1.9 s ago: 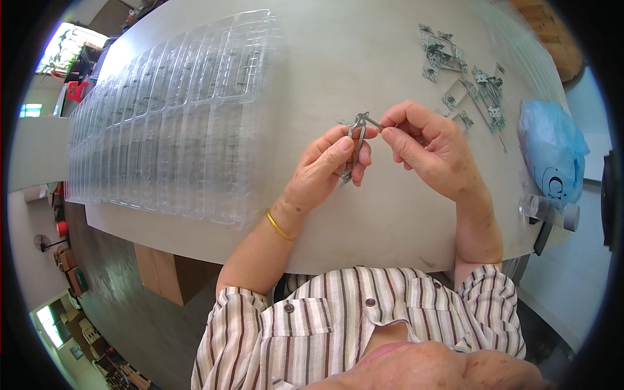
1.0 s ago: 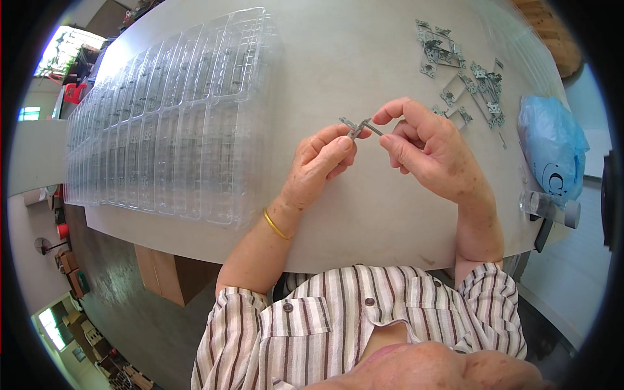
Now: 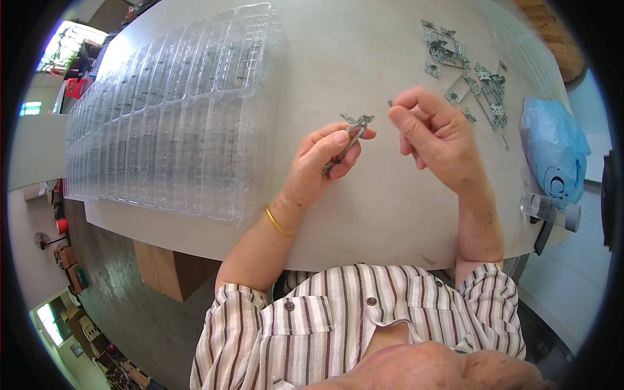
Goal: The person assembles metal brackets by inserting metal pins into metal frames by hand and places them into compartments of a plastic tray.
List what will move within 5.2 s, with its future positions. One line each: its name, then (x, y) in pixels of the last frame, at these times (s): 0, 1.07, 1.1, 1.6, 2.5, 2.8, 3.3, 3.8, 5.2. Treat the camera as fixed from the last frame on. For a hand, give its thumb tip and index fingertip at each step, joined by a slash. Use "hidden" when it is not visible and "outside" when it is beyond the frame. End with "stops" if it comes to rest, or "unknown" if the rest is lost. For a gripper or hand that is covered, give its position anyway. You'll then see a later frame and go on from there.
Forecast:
L-shaped metal pin: (392, 104) (381, 127) (382, 126) (391, 150) (372, 126) (378, 130) (380, 114) (372, 127) (385, 143)
rectangular metal bracket frame: (347, 142) (361, 137) (363, 138) (378, 159) (359, 132) (361, 131) (362, 144) (359, 134) (342, 119)
left hand: (348, 136)/(372, 137) (357, 146)/(373, 139) (358, 147)/(374, 140) (383, 172)/(384, 155) (350, 137)/(367, 135) (353, 140)/(369, 134) (370, 155)/(375, 126) (362, 137)/(363, 124) (330, 140)/(337, 124)
right hand: (397, 113)/(395, 118) (388, 117)/(379, 127) (387, 117)/(378, 128) (393, 127)/(398, 137) (378, 131)/(380, 137) (389, 134)/(391, 137) (391, 121)/(392, 126) (386, 139)/(394, 137) (405, 148)/(414, 143)

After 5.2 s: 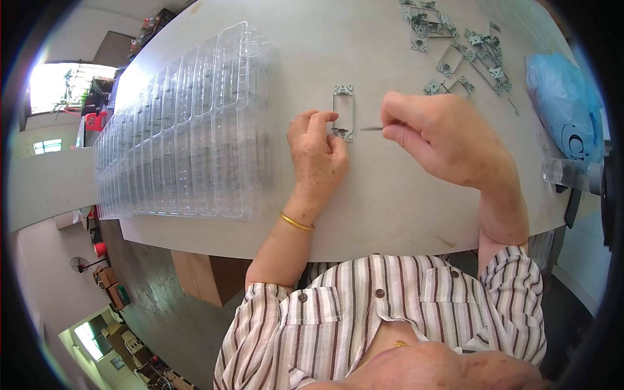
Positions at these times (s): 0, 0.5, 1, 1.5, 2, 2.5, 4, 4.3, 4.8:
L-shaped metal pin: (374, 128) (371, 174) (357, 155) (344, 138) (350, 134) (351, 134) (358, 110) hidden hidden
rectangular metal bracket frame: (343, 113) (349, 109) (355, 111) (201, 179) (170, 169) (175, 168) (169, 176) stops
left hand: (333, 135)/(336, 119) (348, 127)/(346, 124) (353, 129)/(352, 128) (205, 176)/(199, 175) (177, 180)/(177, 179) (187, 180)/(185, 181) (449, 217)/(445, 212) (447, 213)/(440, 209) (448, 213)/(439, 209)
right hand: (396, 129)/(404, 122) (384, 169)/(388, 165) (375, 165)/(375, 159) (353, 143)/(355, 139) (358, 139)/(361, 136) (359, 139)/(362, 137) (360, 122)/(360, 117) (363, 125)/(361, 118) (365, 127)/(364, 121)

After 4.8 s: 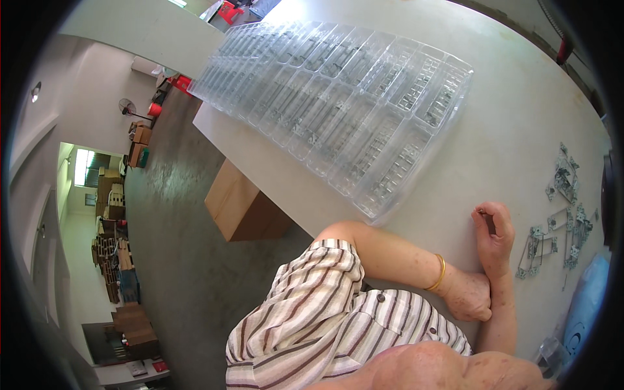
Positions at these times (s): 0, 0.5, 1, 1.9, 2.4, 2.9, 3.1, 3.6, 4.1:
L-shaped metal pin: hidden hidden hidden hidden hidden hidden hidden (520, 220) (513, 230)
rectangular metal bracket frame: (544, 239) (544, 239) (544, 239) (533, 256) (537, 249) (502, 224) (493, 222) (486, 216) (492, 231)
left hand: (472, 318)/(469, 310) (463, 317)/(465, 310) (459, 314)/(461, 310) (522, 231)/(539, 240) (523, 227)/(536, 233) (489, 215)/(504, 227) (482, 208)/(497, 225) (482, 200)/(495, 218) (490, 222)/(498, 230)
right hand: (477, 215)/(482, 212) (473, 213)/(479, 213) (492, 209)/(503, 211) (392, 369)/(399, 368) (383, 364)/(397, 362) (402, 336)/(402, 334) (412, 308)/(412, 303) (518, 231)/(522, 219) (512, 238)/(517, 231)

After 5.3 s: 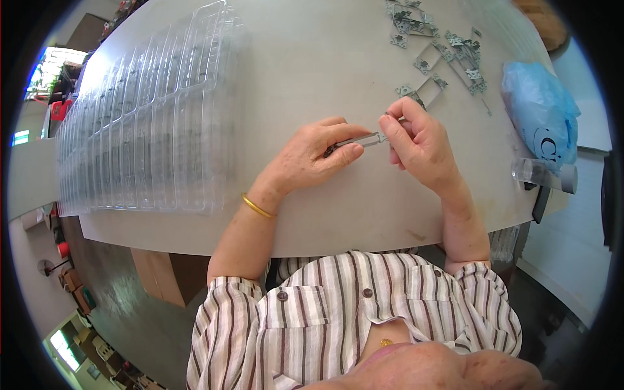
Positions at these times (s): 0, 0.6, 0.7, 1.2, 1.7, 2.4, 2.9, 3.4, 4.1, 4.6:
L-shaped metal pin: (400, 120) (380, 107) (376, 107) (376, 112) (384, 128) (373, 119) (370, 117) (386, 113) (382, 112) (377, 114)
rectangular metal bracket frame: (357, 141) (340, 120) (340, 122) (346, 122) (363, 140) (348, 118) (355, 132) (346, 120) (343, 120) (334, 127)
left hand: (361, 147)/(364, 135) (332, 115)/(350, 115) (333, 117)/(350, 116) (340, 126)/(354, 124) (356, 146)/(361, 142) (337, 122)/(352, 119) (351, 137)/(358, 128) (339, 123)/(348, 119) (335, 130)/(347, 99) (329, 116)/(356, 113)
right hand: (386, 117)/(390, 123) (387, 120)/(389, 120) (386, 121)/(388, 121) (386, 125)/(385, 114) (386, 117)/(381, 131) (379, 126)/(376, 128) (381, 122)/(380, 113) (389, 124)/(387, 118) (382, 121)/(382, 120) (384, 124)/(378, 120)

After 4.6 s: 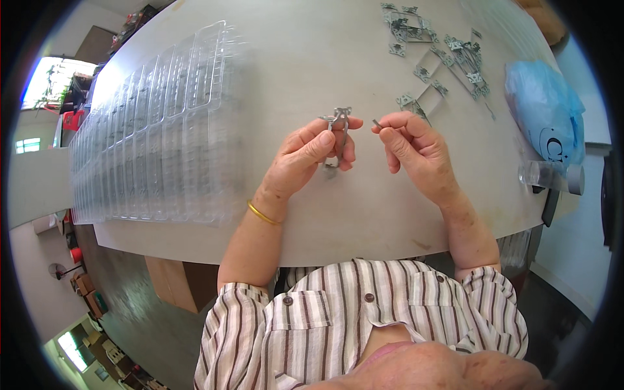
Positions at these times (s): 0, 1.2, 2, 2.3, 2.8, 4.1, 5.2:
L-shaped metal pin: (377, 124) (367, 134) (368, 136) (392, 126) (367, 134) (387, 119) (403, 124)
rectangular metal bracket frame: (336, 139) (345, 136) (346, 154) (357, 154) (335, 145) (351, 145) (353, 143)
left hand: (330, 129)/(358, 124) (344, 136)/(357, 131) (359, 163)/(361, 146) (357, 160)/(368, 153) (335, 132)/(353, 128) (350, 151)/(362, 147) (359, 153)/(360, 131)
right hand: (385, 134)/(379, 130) (376, 145)/(380, 141) (374, 141)/(372, 146) (394, 123)/(389, 128) (373, 144)/(373, 149) (386, 130)/(384, 136) (399, 126)/(394, 126)

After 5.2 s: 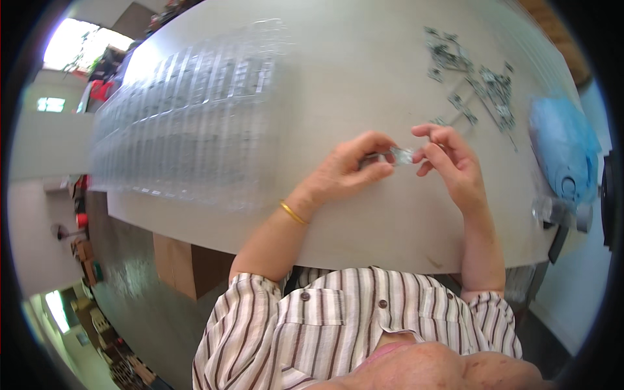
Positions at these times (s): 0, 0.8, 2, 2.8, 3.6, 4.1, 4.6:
L-shaped metal pin: (435, 144) (404, 149) (394, 144) (407, 133) stops
rectangular metal bracket frame: (386, 156) (378, 151) (354, 112) (281, 120) (204, 74) (208, 72) (188, 84)
left hand: (391, 166)/(394, 146) (385, 157)/(379, 153) (350, 130)/(350, 122) (271, 137)/(271, 135) (203, 78)/(201, 80) (206, 77)/(203, 77) (362, 183)/(357, 182)
right hand: (431, 146)/(426, 146) (404, 158)/(401, 157) (396, 153)/(395, 157) (407, 140)/(408, 145) (412, 145)/(412, 151) (411, 147)/(411, 151) (409, 142)/(407, 143)

